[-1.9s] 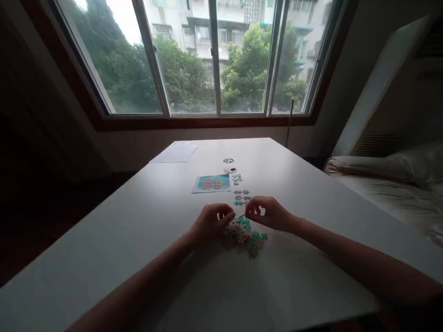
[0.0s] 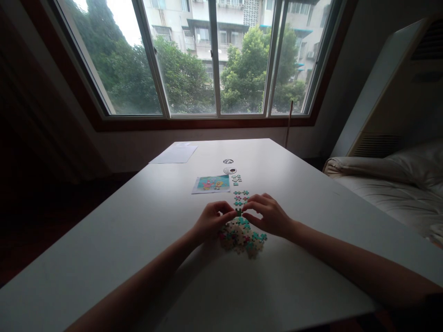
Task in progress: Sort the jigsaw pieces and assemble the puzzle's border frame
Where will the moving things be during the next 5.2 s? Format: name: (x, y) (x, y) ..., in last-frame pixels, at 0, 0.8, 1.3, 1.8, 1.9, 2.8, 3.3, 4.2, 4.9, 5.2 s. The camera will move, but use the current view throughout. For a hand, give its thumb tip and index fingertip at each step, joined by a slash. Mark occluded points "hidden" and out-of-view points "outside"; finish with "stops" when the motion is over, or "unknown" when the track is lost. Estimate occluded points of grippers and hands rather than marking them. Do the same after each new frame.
green jigsaw edge piece: (239, 213) (252, 191) (253, 192) (246, 176) (246, 174) (237, 175) stops
teal jigsaw edge piece: hidden hidden hidden hidden hidden hidden hidden (228, 214) (236, 200) (240, 196)
left hand: (238, 213)/(234, 217) (224, 220)/(223, 220) (225, 227)/(224, 225) (222, 223)/(223, 223) (222, 223)/(222, 223) (218, 216)/(217, 220) (217, 212)/(215, 218) (228, 208)/(226, 217) (219, 208)/(219, 214) (217, 220)/(219, 221)
right hand: (245, 216)/(244, 212) (259, 195)/(259, 194) (259, 195)/(259, 194) (251, 177)/(251, 177) (250, 175)/(249, 175) (240, 175)/(240, 175) (240, 173)/(239, 172) (233, 222)/(234, 212) (239, 206)/(241, 200) (242, 201)/(244, 195)

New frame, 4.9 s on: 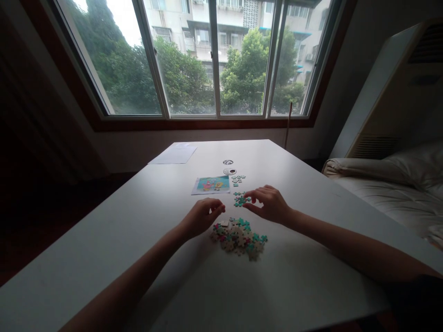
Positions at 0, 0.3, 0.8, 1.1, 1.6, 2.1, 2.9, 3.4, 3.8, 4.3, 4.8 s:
teal jigsaw edge piece: (242, 200) (245, 196) (243, 195) (243, 187) (238, 182) (238, 181) (242, 181) stops
green jigsaw edge piece: hidden hidden hidden hidden hidden hidden (231, 213) (240, 211) (239, 210) (241, 211) (253, 196)
left hand: (224, 208)/(223, 214) (222, 220)/(223, 222) (220, 226)/(222, 225) (219, 225)/(222, 225) (218, 225)/(222, 225) (217, 223)/(221, 225) (230, 209)/(230, 213) (238, 211)/(240, 211) (241, 211)/(237, 210) (243, 215)/(238, 211) (225, 216)/(227, 214)
right hand: (245, 206)/(246, 200) (247, 201)/(248, 196) (244, 200)/(247, 194) (244, 189)/(247, 188) (239, 186)/(240, 185) (239, 185)/(240, 184) (251, 206)/(250, 208) (243, 216)/(243, 217) (245, 210)/(246, 211) (244, 215)/(243, 213) (259, 199)/(257, 199)

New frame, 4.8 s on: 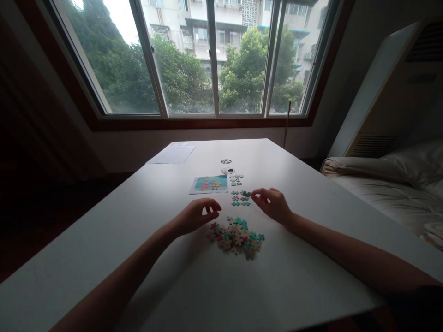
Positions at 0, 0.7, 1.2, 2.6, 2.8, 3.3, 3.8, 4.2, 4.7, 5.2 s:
green jigsaw edge piece: (246, 194) (247, 193) (250, 181) (243, 175) stops
blue-purple jigsaw piece: hidden (214, 218) (210, 217) (210, 215) (210, 215) (208, 215) (228, 214) (232, 217) (247, 197) (253, 193)
left hand: (218, 214)/(220, 213) (212, 217)/(214, 218) (204, 215)/(209, 216) (207, 217)/(209, 217) (207, 218)/(208, 216) (204, 218)/(204, 215) (227, 216)/(223, 213) (233, 221)/(228, 216) (218, 222)/(217, 221) (216, 227)/(214, 226)
right hand: (253, 197)/(251, 197) (254, 195)/(253, 196) (254, 182)/(253, 183) (246, 175)/(245, 175) (245, 175)/(244, 175) (244, 183)/(242, 183) (238, 219)/(237, 216) (239, 219)/(239, 219) (254, 199)/(253, 199) (259, 195)/(258, 194)

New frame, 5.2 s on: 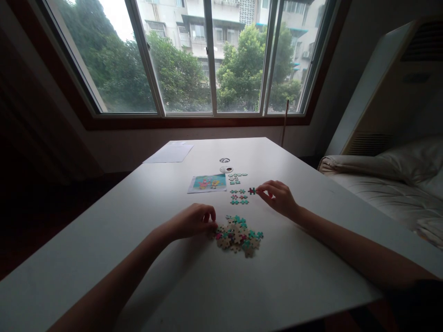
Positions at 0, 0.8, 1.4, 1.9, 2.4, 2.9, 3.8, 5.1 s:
yellow-green jigsaw edge piece: hidden (222, 222) (222, 222) (226, 213) (235, 207) (238, 211) (253, 192) (243, 178)
left hand: (215, 226)/(213, 224) (217, 224)/(220, 222) (219, 224)/(219, 221) (225, 215)/(226, 210) (236, 210)/(230, 209) (240, 214)/(232, 214) (214, 229)/(209, 221) (208, 230)/(208, 229)
right hand: (259, 193)/(258, 192) (258, 197)/(256, 196) (258, 197)/(255, 197) (258, 194)/(255, 195) (241, 214)/(242, 211) (243, 214)/(242, 213) (258, 194)/(256, 194) (245, 179)/(246, 179)

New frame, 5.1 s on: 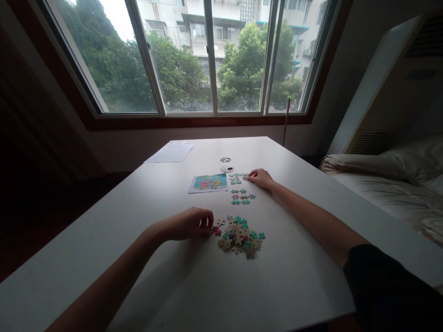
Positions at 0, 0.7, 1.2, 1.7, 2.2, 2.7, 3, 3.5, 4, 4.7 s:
pale green jigsaw edge piece: hidden hidden (213, 215) (235, 214) (237, 213) (233, 205) (236, 208) (242, 197) (255, 184) (251, 179)
left hand: (209, 233)/(209, 232) (209, 234)/(209, 232) (214, 219)/(212, 216) (237, 215)/(232, 217) (236, 216)/(234, 218) (234, 211)/(231, 215) (235, 214)/(233, 217) (227, 213)/(226, 216) (217, 224)/(217, 225) (219, 236)/(218, 233)
right hand: (248, 179)/(249, 178) (244, 177)/(244, 176) (247, 184)/(245, 184) (240, 216)/(237, 214) (242, 212)/(243, 212) (240, 218)/(239, 203) (239, 217)/(238, 204) (246, 204)/(245, 195) (258, 190)/(257, 183) (253, 182)/(252, 178)

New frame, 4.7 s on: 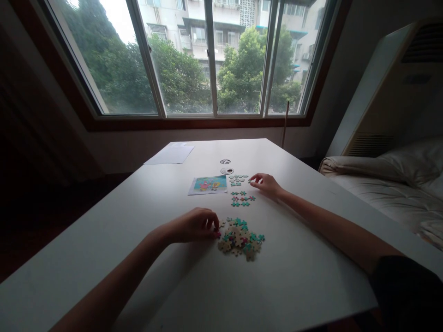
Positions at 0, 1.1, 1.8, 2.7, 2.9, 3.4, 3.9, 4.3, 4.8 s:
magenta jigsaw piece: (217, 233) (220, 233) (220, 229) (240, 218) (241, 210) (257, 188) (263, 195) stops
left hand: (219, 236)/(218, 233) (216, 234)/(218, 232) (215, 231)/(214, 231) (238, 221)/(235, 220) (233, 217)/(231, 214) (221, 229)/(221, 224) (219, 227)/(221, 227) (221, 226)/(224, 222) (222, 225)/(224, 225)
right hand: (252, 184)/(251, 181) (252, 181)/(251, 179) (249, 205)/(246, 205) (246, 220)/(245, 219) (252, 211)/(248, 209) (266, 190)/(264, 189) (269, 196)/(267, 196) (267, 199)/(264, 198) (266, 199)/(262, 199)

